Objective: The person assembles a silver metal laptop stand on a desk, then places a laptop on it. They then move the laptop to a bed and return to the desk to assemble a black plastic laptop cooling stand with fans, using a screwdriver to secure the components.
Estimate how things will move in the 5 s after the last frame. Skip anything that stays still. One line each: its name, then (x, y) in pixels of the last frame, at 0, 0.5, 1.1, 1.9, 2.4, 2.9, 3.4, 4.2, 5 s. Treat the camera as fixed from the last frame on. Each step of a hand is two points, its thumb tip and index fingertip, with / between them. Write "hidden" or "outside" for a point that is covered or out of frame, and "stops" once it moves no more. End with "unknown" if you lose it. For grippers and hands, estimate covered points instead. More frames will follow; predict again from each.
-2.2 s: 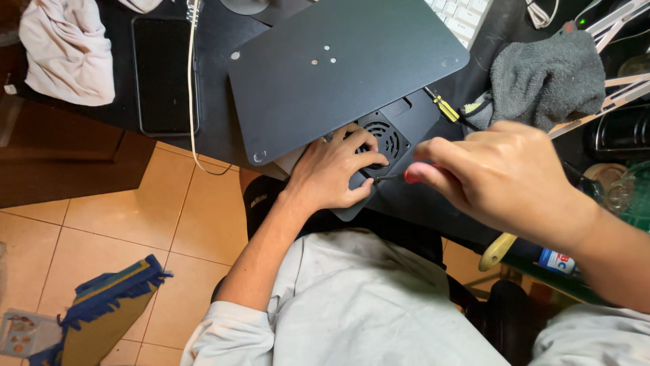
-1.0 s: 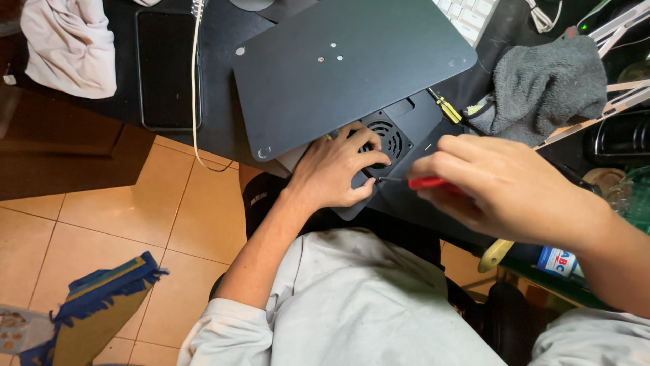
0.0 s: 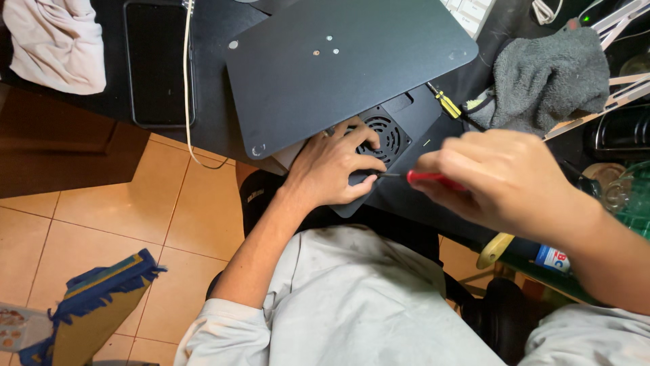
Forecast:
red-handled screwdriver: (424, 177) (427, 182) (404, 183) (396, 188) (422, 173) (455, 159) (451, 158) (462, 134) (464, 166)
black square cooling fan: (379, 137) (377, 138) (382, 142) (380, 143) (379, 144) (381, 142) (376, 145) (376, 145) (397, 169)
left hand: (371, 182)/(376, 173) (369, 183)/(375, 173) (353, 161)/(360, 154) (353, 162)/(357, 161) (352, 163)/(356, 163) (352, 161)/(360, 162) (384, 185)/(379, 180) (436, 183)/(437, 172) (434, 147)/(433, 134)
right hand: (419, 190)/(432, 174) (427, 201)/(428, 182) (383, 187)/(387, 173) (380, 187)/(386, 180) (402, 181)/(404, 169) (435, 159)/(440, 153) (437, 161)/(448, 156) (442, 149)/(448, 142) (451, 167)/(456, 156)

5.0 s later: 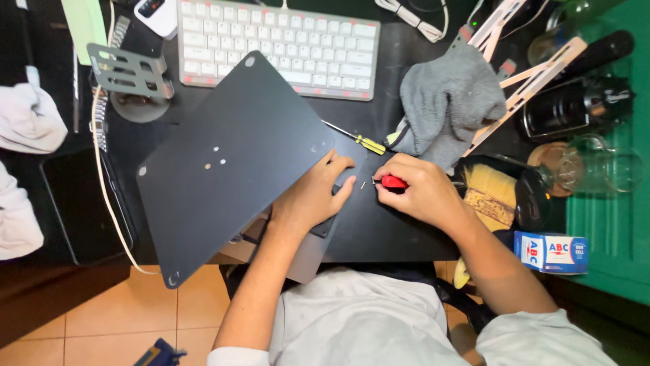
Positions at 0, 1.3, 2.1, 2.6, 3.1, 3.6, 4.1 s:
red-handled screwdriver: (391, 182) (379, 186) (381, 168) (361, 102) (400, 81) (319, 73) (318, 71)
dark gray laptop stand: (239, 171) (239, 171) (239, 171) (239, 171) (239, 171) (233, 139) (236, 129)
small silver screw: (373, 182) hidden hidden hidden (359, 111) hidden hidden
left hand: (353, 177)/(349, 165) (352, 174)/(350, 164) (350, 175)/(348, 165) (348, 174)/(343, 165) (347, 176)/(343, 166) (341, 172)/(337, 161) (340, 173)/(334, 164)
right hand: (379, 187)/(380, 176) (373, 191)/(369, 181) (374, 180)/(384, 171) (353, 113)/(368, 107) (369, 84)/(369, 90) (281, 85)/(278, 85) (284, 80)/(290, 98)

